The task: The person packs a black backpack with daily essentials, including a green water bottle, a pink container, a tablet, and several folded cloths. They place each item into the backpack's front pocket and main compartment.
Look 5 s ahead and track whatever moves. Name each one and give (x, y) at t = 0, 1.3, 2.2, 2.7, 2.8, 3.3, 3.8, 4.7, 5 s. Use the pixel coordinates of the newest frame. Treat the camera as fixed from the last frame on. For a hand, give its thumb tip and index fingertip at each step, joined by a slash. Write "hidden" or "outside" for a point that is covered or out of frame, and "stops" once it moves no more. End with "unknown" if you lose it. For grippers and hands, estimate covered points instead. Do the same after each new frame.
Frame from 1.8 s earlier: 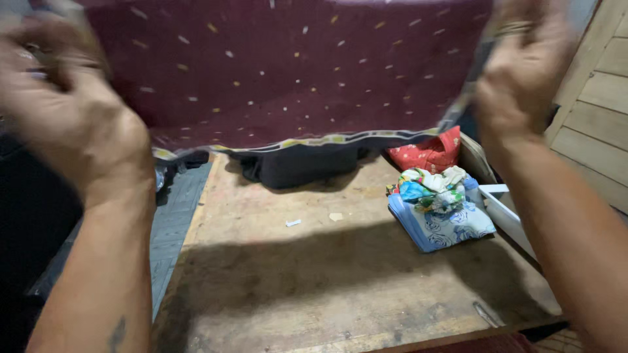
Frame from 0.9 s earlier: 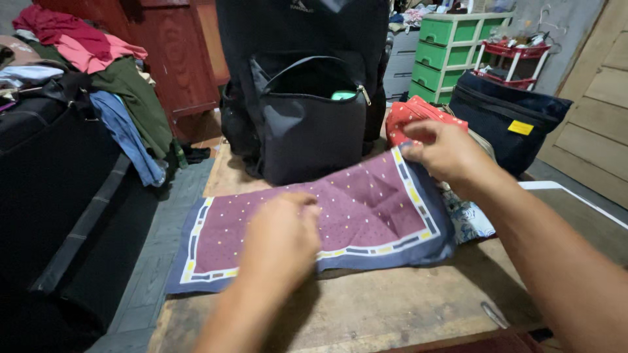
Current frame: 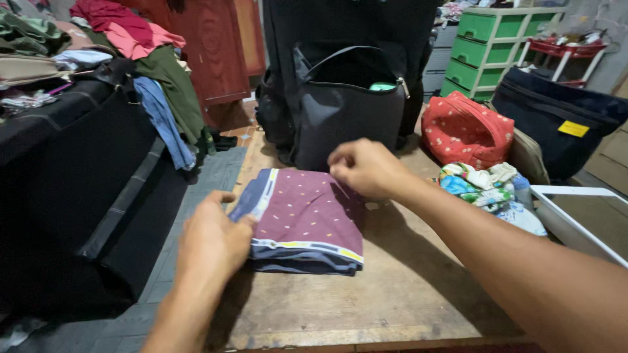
maroon dotted handkerchief with navy border: (299, 218) (285, 221) (352, 188) (383, 207) (390, 221) (379, 198) (387, 197) (371, 163) (368, 161)
left hand: (251, 221)/(230, 200) (239, 218)/(230, 225) (277, 166)/(281, 163) (344, 201)/(339, 203) (359, 218)/(351, 233) (367, 186)/(372, 172) (345, 187)/(356, 182) (368, 146)/(362, 151) (349, 149)/(360, 159)
right hand: (334, 171)/(334, 165) (330, 188)/(341, 192) (407, 162)/(410, 167) (417, 140)/(388, 164) (407, 176)/(389, 172) (393, 178)/(374, 191) (400, 181)/(378, 180) (380, 138)/(366, 150) (391, 143)/(376, 154)

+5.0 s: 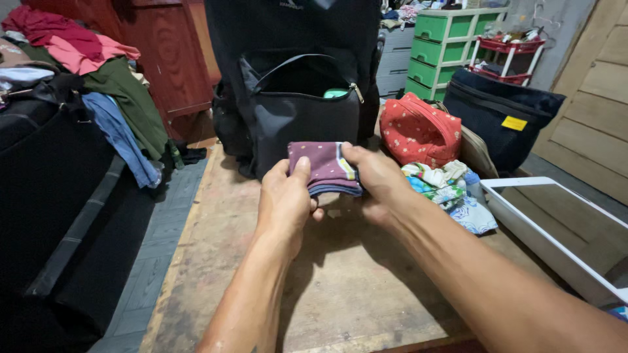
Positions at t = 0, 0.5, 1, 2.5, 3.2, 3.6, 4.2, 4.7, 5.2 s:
maroon dotted handkerchief with navy border: (323, 168) (379, 35) (304, 80) hidden (321, 92) stops
white handkerchief with colorful flowers: (435, 182) (435, 182) (435, 182) (435, 182) (418, 177) (376, 169) (364, 171) (342, 195) (356, 175)
left hand: (304, 157)/(317, 165) (300, 96)/(295, 71) (287, 117)/(289, 107) (281, 104)/(287, 95) (414, 186)/(402, 168) (376, 155)/(370, 140) (327, 158)/(330, 191) (308, 172)/(290, 175) (341, 153)/(338, 152)
right hand: (348, 147)/(334, 158) (393, 36)/(389, 24) (318, 74)/(304, 64) (300, 111)/(301, 108) (432, 195)/(423, 172) (384, 156)/(385, 164) (387, 117)/(370, 139) (399, 151)/(377, 136) (385, 143)/(370, 140)

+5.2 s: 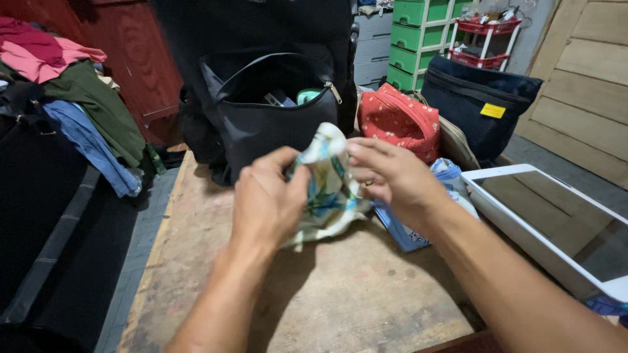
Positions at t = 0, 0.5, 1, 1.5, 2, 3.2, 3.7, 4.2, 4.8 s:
white handkerchief with colorful flowers: (324, 186) (289, 242) (304, 220) (288, 250) (263, 243) (253, 198) (304, 222) (309, 208) (305, 193)
left hand: (306, 165)/(304, 162) (268, 178)/(286, 181) (263, 177)/(269, 193) (240, 186)/(272, 196) (233, 207)/(228, 203) (204, 152)/(250, 141) (250, 184)/(268, 190) (250, 184)/(261, 179) (231, 179)/(233, 180)
right hand: (352, 150)/(339, 146) (312, 189)/(311, 168) (342, 158)/(336, 155) (335, 201)/(326, 173) (282, 205)/(272, 187) (321, 167)/(285, 230) (348, 183)/(327, 187) (361, 178)/(344, 164) (390, 125)/(370, 150)

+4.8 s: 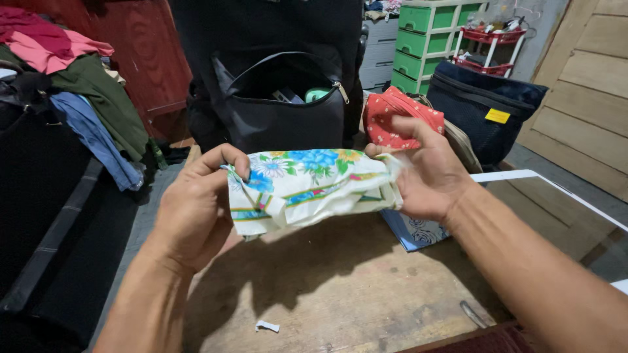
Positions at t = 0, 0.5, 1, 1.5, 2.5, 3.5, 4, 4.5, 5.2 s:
white handkerchief with colorful flowers: (312, 188) (348, 194) (319, 190) (345, 163) (345, 93) (284, 98) (288, 99) hidden hidden
left hand: (239, 175)/(241, 176) (318, 192)/(306, 161) (303, 160)/(311, 156) (309, 175)/(324, 161) (308, 108)/(309, 116) (267, 130)/(269, 113) (266, 129)/(268, 110) (261, 122)/(269, 109) (259, 120)/(260, 107)
right hand: (394, 126)/(374, 150) (343, 139)/(303, 111) (351, 115)/(337, 169) (368, 154)/(347, 159) (355, 89)/(343, 95) (283, 101)/(291, 97) (281, 99)/(301, 91) (280, 117)/(274, 113) (274, 113)/(268, 114)

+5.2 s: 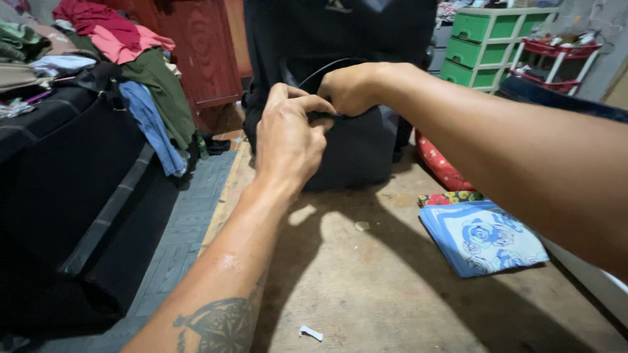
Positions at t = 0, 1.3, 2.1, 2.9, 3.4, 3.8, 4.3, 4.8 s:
blue rose-print handkerchief: (483, 237) (463, 220) (365, 221) (397, 222) (438, 218) (419, 240) (416, 227) (426, 213)
left hand: (326, 124)/(329, 111) (420, 184)/(408, 194) (334, 210)/(312, 177) (337, 230)/(330, 234) (404, 191)/(401, 200) (388, 186)/(393, 199) (388, 187)/(393, 197) (332, 173)/(353, 180)
right hand: (334, 116)/(326, 117) (471, 209)/(471, 218) (408, 220)/(426, 216) (443, 163)/(433, 161) (435, 141)/(416, 135) (394, 188)/(410, 181) (400, 205)/(398, 199) (476, 175)/(441, 172)

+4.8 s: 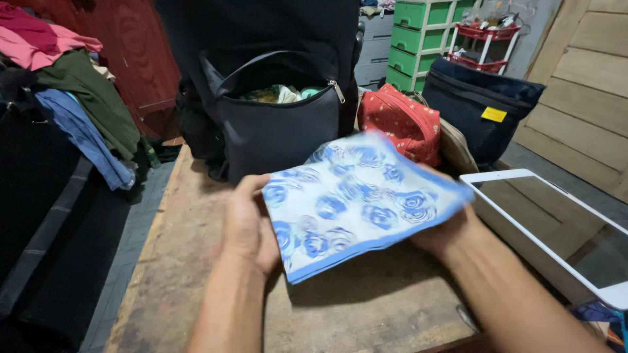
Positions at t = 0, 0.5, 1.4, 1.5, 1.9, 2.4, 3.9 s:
blue rose-print handkerchief: (353, 204) (336, 226) (332, 192) (323, 189) (348, 179) (356, 213) (362, 221)
left hand: (266, 174)/(290, 179) (267, 201)/(277, 203) (286, 183)/(276, 171) (273, 168)/(260, 171) (296, 166)/(306, 174) (301, 194)/(276, 192) (301, 194)/(314, 190)
right hand: (406, 160)/(375, 160) (385, 187)/(372, 189) (390, 164)/(382, 148) (395, 167)/(390, 157) (389, 134)/(374, 143) (376, 153)/(364, 154) (377, 199)/(374, 201)

